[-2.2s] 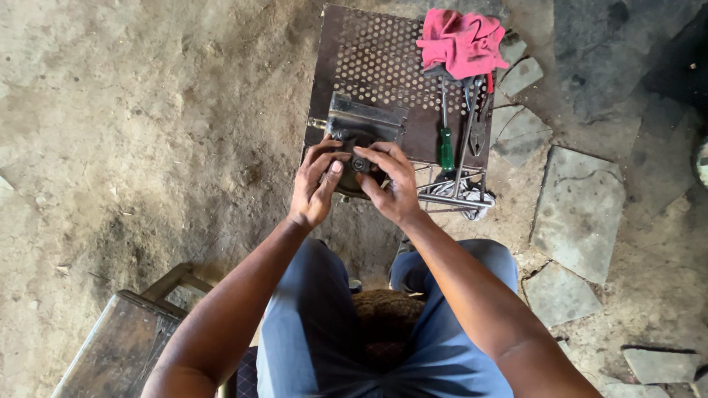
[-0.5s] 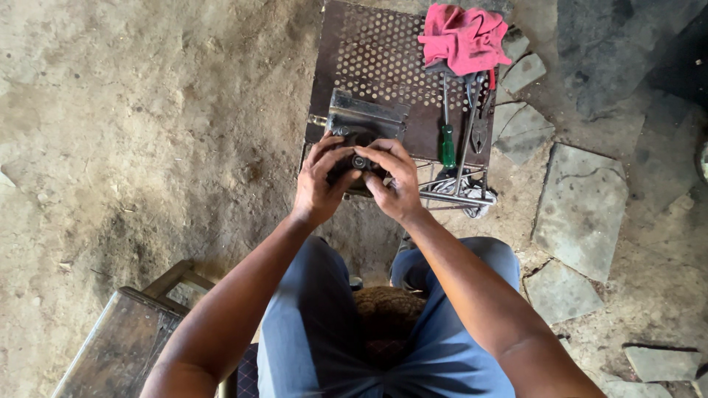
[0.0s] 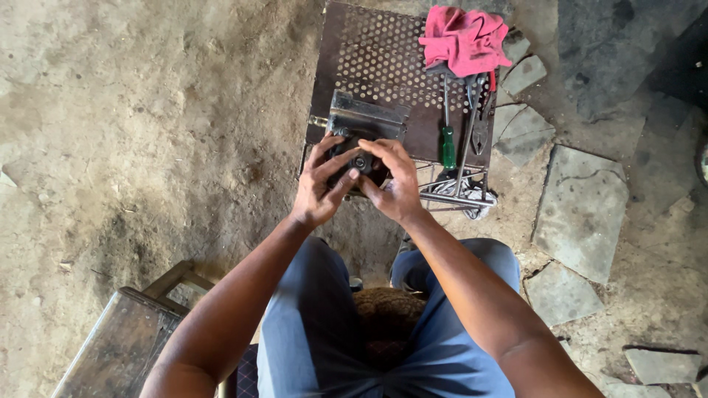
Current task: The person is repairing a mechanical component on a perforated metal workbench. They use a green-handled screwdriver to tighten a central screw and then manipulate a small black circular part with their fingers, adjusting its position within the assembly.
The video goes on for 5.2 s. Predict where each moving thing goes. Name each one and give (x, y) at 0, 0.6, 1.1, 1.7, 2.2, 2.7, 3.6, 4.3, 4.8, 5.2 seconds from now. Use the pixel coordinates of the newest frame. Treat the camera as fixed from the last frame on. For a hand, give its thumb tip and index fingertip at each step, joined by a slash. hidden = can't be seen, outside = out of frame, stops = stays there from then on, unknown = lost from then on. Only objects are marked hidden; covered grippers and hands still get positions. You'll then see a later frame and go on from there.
left hand: (357, 174)/(355, 149) (360, 179)/(355, 152) (351, 165)/(347, 155) (351, 167)/(344, 151) (354, 169)/(342, 145) (362, 173)/(345, 146) (352, 165)/(347, 146) (340, 164)/(344, 147) (341, 163)/(345, 150) (331, 157)/(331, 144)
right hand: (361, 178)/(362, 147) (369, 178)/(372, 157) (362, 177)/(369, 160) (363, 177)/(368, 159) (372, 181)/(362, 148) (372, 175)/(368, 158) (362, 176)/(360, 148) (349, 176)/(364, 151) (359, 173)/(356, 150) (366, 174)/(360, 144)

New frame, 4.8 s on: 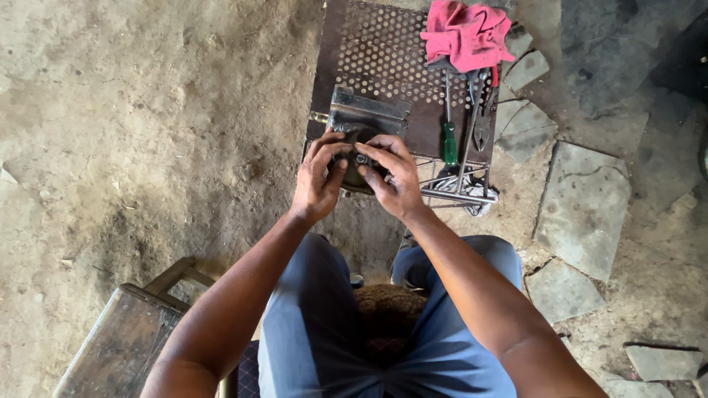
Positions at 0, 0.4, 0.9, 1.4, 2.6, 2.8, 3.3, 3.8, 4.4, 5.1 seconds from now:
left hand: (343, 161)/(347, 148) (333, 155)/(333, 142) (343, 171)/(351, 151) (340, 170)/(348, 150) (339, 169)/(347, 156) (339, 170)/(344, 152) (357, 171)/(347, 159) (346, 173)/(330, 170) (339, 180)/(322, 180) (338, 181)/(323, 177)
right hand: (360, 171)/(358, 148) (368, 172)/(362, 142) (354, 170)/(364, 147) (358, 172)/(361, 144) (356, 170)/(359, 149) (365, 173)/(362, 148) (379, 141)/(390, 131) (385, 139)/(386, 130) (382, 141)/(385, 132) (373, 146)/(390, 130)

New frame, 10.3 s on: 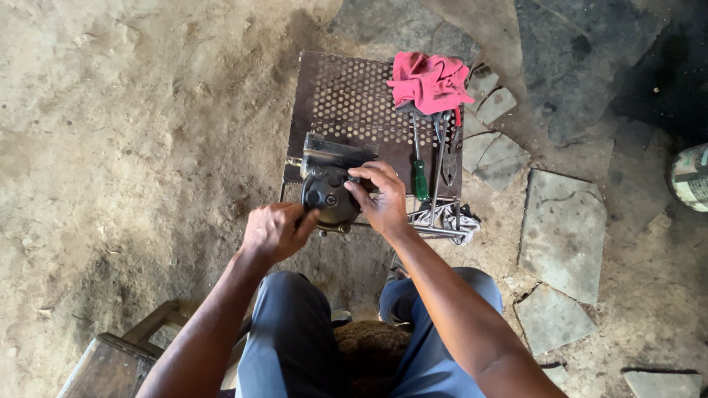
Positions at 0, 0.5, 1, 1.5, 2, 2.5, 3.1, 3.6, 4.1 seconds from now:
left hand: (314, 213)/(297, 227) (312, 221)/(302, 218) (309, 226)/(304, 214) (316, 224)/(301, 216) (313, 227)/(307, 214) (313, 226)/(300, 220) (317, 229)/(300, 216) (313, 225)/(306, 221) (315, 225)/(302, 216)

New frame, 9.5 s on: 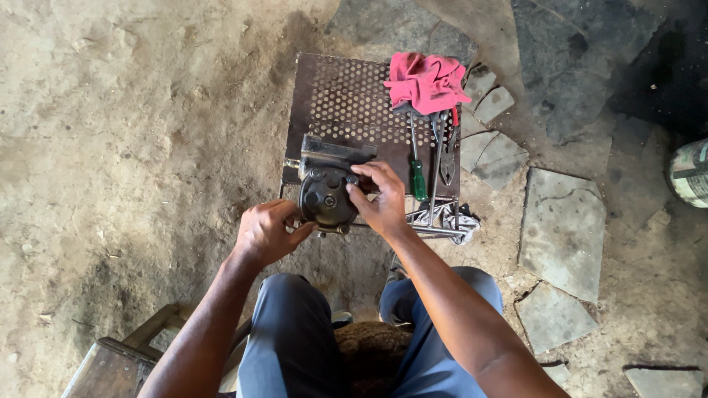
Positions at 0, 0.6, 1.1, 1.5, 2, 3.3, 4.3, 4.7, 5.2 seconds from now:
left hand: (312, 229)/(297, 220) (309, 228)/(304, 222) (311, 225)/(302, 221) (311, 228)/(296, 222) (307, 228)/(304, 221) (305, 229)/(305, 220) (311, 218)/(296, 226) (313, 221)/(297, 216) (321, 209)/(303, 219)

